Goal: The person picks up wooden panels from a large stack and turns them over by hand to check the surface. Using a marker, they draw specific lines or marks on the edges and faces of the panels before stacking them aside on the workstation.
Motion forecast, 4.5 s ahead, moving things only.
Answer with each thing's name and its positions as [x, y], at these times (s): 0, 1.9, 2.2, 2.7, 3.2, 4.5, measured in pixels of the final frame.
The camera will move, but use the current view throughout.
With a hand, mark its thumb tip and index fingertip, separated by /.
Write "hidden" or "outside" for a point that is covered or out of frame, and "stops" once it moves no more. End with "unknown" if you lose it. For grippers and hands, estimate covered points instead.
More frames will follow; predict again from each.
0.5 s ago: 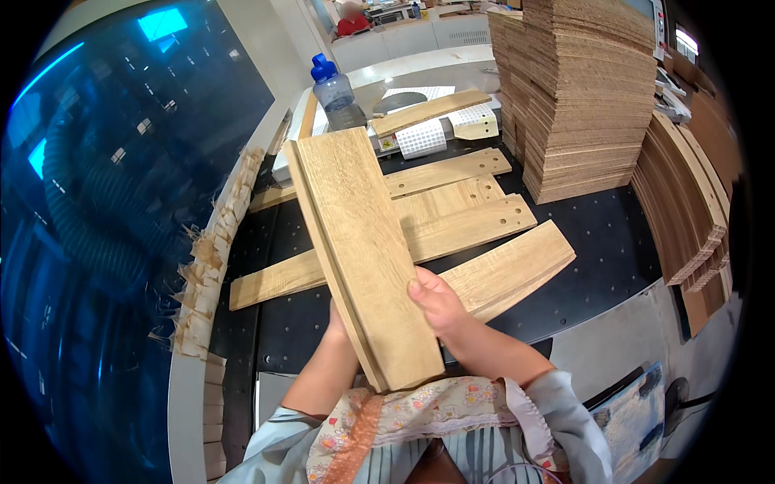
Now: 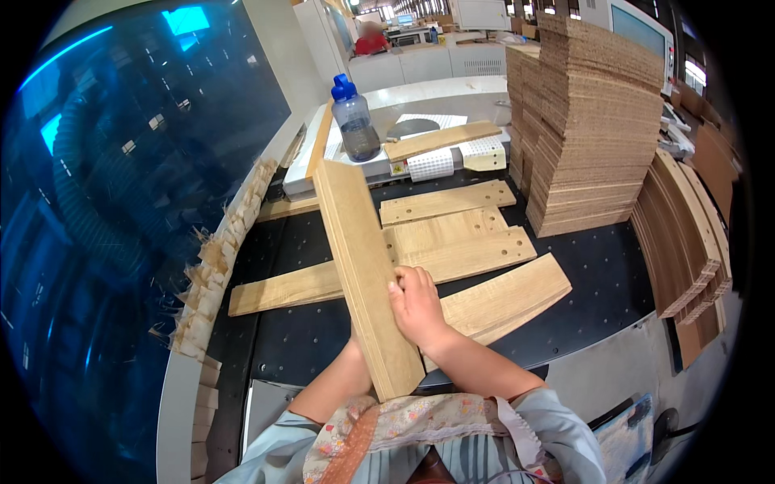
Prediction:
bunch of light oak wooden panels: [367, 278] [360, 261] [361, 256] [356, 249] [342, 243] [340, 238]
white paper-wrapped marker stick: hidden [404, 139] [428, 126] [356, 198] [336, 199] [336, 208]
left hand: [382, 280]/[405, 276] [364, 269]/[376, 262] [363, 265]/[373, 257] [359, 262]/[365, 251] [356, 258]/[359, 243] [362, 257]/[360, 243]
right hand: [394, 286]/[398, 273] [410, 141]/[414, 137] [441, 132]/[443, 130] [366, 215]/[364, 204] [349, 215]/[345, 200] [353, 216]/[346, 204]

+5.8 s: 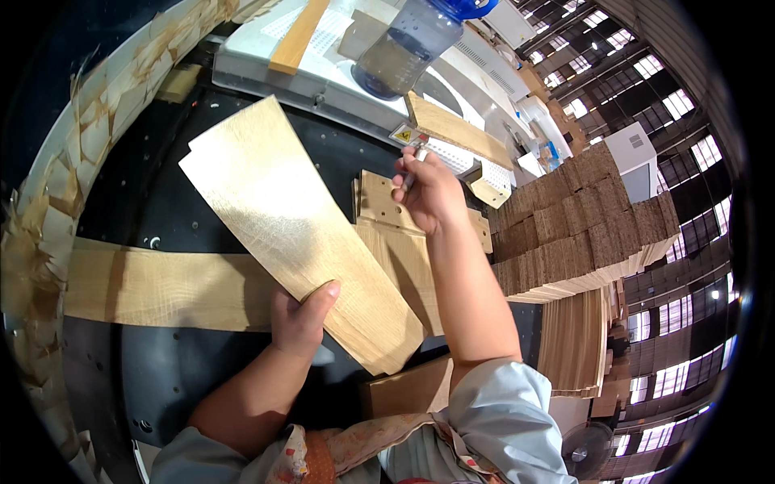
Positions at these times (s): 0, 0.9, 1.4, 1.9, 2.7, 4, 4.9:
white paper-wrapped marker stick: [414, 168] [406, 98] stops
left hand: [333, 284]/[325, 257] [332, 281]/[328, 260] [336, 283]/[334, 255] [338, 284]/[337, 257] [337, 288]/[332, 251] [338, 294]/[335, 264] [340, 294]/[340, 265]
right hand: [409, 158]/[407, 153] [403, 140]/[398, 133] [347, 221]/[316, 194] [347, 204]/[323, 192] [349, 216]/[339, 196] [344, 212]/[352, 205] [351, 211]/[367, 217]

